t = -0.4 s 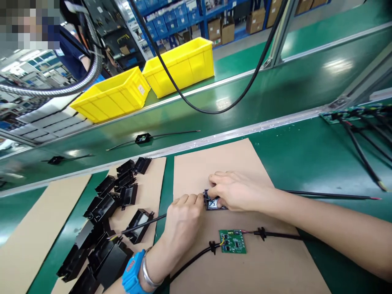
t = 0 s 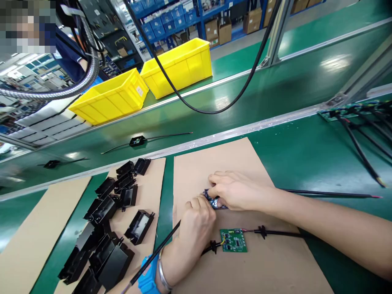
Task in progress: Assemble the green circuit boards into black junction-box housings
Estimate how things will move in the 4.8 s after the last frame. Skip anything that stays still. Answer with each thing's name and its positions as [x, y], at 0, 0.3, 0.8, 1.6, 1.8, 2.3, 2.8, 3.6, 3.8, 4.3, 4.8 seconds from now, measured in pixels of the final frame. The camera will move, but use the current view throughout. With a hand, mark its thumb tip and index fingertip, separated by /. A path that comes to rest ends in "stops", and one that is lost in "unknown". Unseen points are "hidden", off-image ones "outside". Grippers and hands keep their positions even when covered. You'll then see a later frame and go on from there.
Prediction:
green circuit board with cables: [214, 201] [209, 204] [193, 197] [222, 191] [227, 194] [229, 192] [204, 183] [186, 188] [183, 187] [191, 187] [199, 180]
black junction-box housing: [211, 202] [206, 208] [192, 200] [220, 193] [225, 196] [227, 194] [210, 186] [189, 188] [186, 187] [194, 187] [202, 180]
left hand: [199, 205]/[201, 205] [199, 203]/[201, 197] [199, 202]/[204, 204] [209, 206]/[211, 197] [209, 209]/[210, 192] [208, 207]/[214, 200] [218, 212]/[230, 203] [219, 211]/[228, 204] [220, 211]/[227, 206] [219, 213]/[227, 207] [219, 212]/[232, 208]
right hand: [218, 198]/[219, 200] [218, 199]/[216, 200] [212, 207]/[212, 200] [216, 194]/[216, 196] [219, 201]/[217, 197] [228, 199]/[219, 193] [243, 189]/[237, 195] [239, 194]/[240, 203] [235, 194]/[235, 203] [247, 194]/[240, 203] [240, 194]/[233, 196]

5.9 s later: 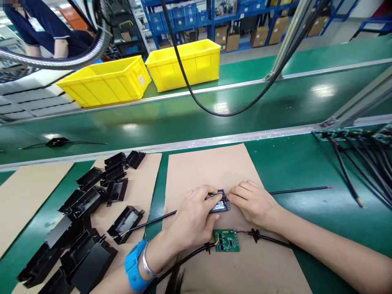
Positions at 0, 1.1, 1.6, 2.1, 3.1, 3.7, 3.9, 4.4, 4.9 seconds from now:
green circuit board with cables: [218, 203] [186, 128] [142, 130] stops
black junction-box housing: [221, 203] [186, 128] [142, 130] stops
green circuit board with cables: [227, 240] [227, 240] hidden hidden [225, 248] [225, 248] [226, 252] [219, 235] [216, 223]
black junction-box housing: [126, 224] hidden [125, 227] [135, 232] [219, 197] [219, 220] [222, 223] [218, 218] [220, 229]
black junction-box housing: [94, 265] hidden hidden [94, 267] [171, 199] [212, 197] [212, 200] [205, 197] [205, 197]
left hand: [215, 214]/[225, 197] [188, 134]/[187, 121] [124, 242]/[121, 214] [98, 279]/[89, 248] [174, 192]/[185, 193] [210, 187]/[213, 186] [215, 204]/[215, 189] [218, 238]/[219, 243] [213, 238]/[213, 212]
right hand: [235, 197]/[227, 198] [242, 118]/[237, 117] unknown

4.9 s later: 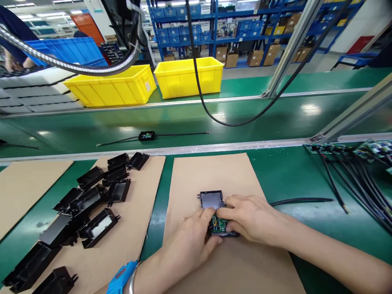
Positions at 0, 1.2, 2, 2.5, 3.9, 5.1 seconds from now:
green circuit board with cables: [219, 225] [220, 228] [223, 227] [225, 226] [228, 222] [226, 222]
black junction-box housing: [223, 230] [222, 231] [223, 229] [224, 229] [231, 225] [230, 225]
left hand: [216, 240]/[215, 215] [202, 223]/[208, 222] [201, 229]/[207, 239] [205, 237]/[212, 224] [216, 238]/[231, 234] [223, 246]/[229, 239]

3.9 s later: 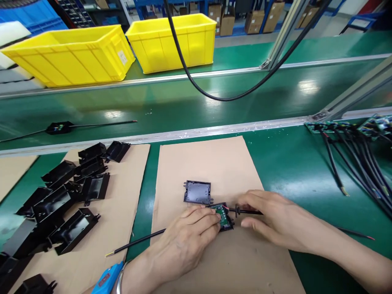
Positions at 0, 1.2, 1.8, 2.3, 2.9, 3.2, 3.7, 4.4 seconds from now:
green circuit board with cables: [221, 216] [217, 210] [214, 215] [209, 208] [211, 208] [214, 210] [219, 227] [193, 118]
black junction-box housing: [224, 219] [221, 213] [218, 218] [215, 210] [216, 210] [219, 212] [219, 227] [193, 118]
left hand: [208, 234]/[224, 228] [216, 241]/[222, 232] [207, 240]/[224, 218] [212, 234]/[222, 223] [213, 239]/[226, 223] [207, 236]/[225, 215] [168, 229]/[169, 227] [162, 131]/[158, 123]
right hand: [242, 220]/[236, 212] [241, 222]/[235, 218] [243, 217]/[231, 213] [228, 230]/[214, 208] [237, 219]/[229, 213] [237, 213]/[231, 221] [256, 213]/[252, 213] [220, 118]/[216, 118]

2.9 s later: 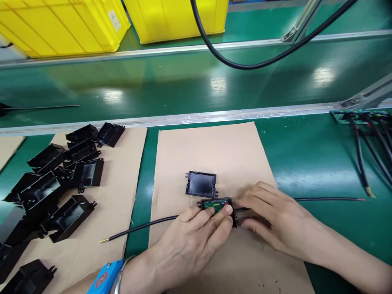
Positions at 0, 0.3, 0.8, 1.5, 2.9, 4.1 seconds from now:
green circuit board with cables: [217, 208] [223, 213] [235, 246] [198, 96] [195, 50] [195, 50]
black junction-box housing: [224, 212] [229, 216] [235, 246] [198, 96] [195, 50] [195, 50]
black junction-box housing: [201, 185] [201, 185] [201, 185] [201, 185] [214, 224] [214, 195]
left hand: [216, 237]/[231, 220] [210, 233]/[230, 212] [167, 223]/[167, 221] [161, 112]/[156, 102] [191, 175]/[186, 171] unknown
right hand: [244, 217]/[235, 209] [244, 210]/[236, 218] [265, 210]/[261, 211] [231, 98]/[226, 99] [239, 248]/[229, 247] [383, 131]/[386, 120]

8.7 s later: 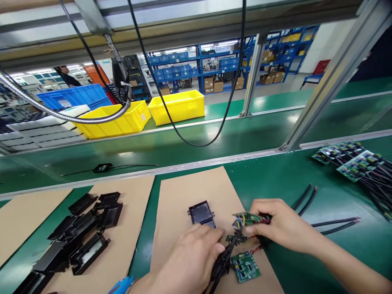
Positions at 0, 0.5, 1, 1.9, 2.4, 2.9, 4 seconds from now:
green circuit board with cables: [250, 218] [220, 224] [194, 201] [202, 214] [199, 215] [201, 217] [206, 211]
left hand: [224, 250]/[224, 229] [207, 227]/[211, 232] [199, 204]/[197, 207] [195, 222]/[199, 206] [187, 215]/[189, 218] [183, 221]/[190, 224] [198, 226]/[208, 220]
right hand: [246, 224]/[256, 227] [229, 218]/[237, 225] unknown

